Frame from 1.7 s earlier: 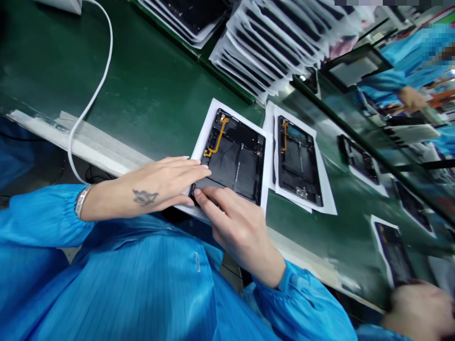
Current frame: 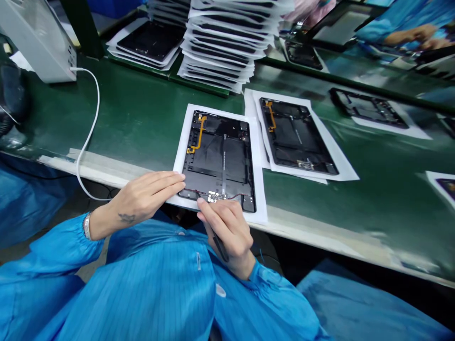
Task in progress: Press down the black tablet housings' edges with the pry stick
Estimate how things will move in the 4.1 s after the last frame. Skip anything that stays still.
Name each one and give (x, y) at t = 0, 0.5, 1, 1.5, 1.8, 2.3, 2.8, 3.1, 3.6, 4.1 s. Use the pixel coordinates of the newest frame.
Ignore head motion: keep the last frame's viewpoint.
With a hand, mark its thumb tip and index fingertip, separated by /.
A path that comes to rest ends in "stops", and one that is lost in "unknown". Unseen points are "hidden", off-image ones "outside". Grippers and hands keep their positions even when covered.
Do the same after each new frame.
black tablet housing with white sheet: (218, 161) (218, 161) (218, 161) (218, 161) (218, 161) (218, 161) (218, 161) (218, 161) (215, 93) outside
black pry stick: (218, 242) (231, 199) (221, 193) (250, 206) (254, 212) (244, 229) (220, 216) (211, 213) (217, 204) (211, 192)
left hand: (167, 191)/(186, 186) (181, 196)/(197, 187) (183, 196)/(194, 188) (176, 198)/(191, 188) (188, 196)/(195, 189) (192, 199)/(199, 190) (182, 198)/(184, 201) (176, 159)/(174, 163) (161, 78)/(156, 87) outside
right hand: (203, 212)/(196, 199) (212, 193)/(203, 189) (201, 186)/(194, 192) (221, 194)/(213, 198) (224, 200)/(215, 200) (217, 211)/(208, 207) (216, 203)/(207, 198) (224, 192)/(204, 196) (223, 179)/(209, 181) (217, 177)/(214, 187)

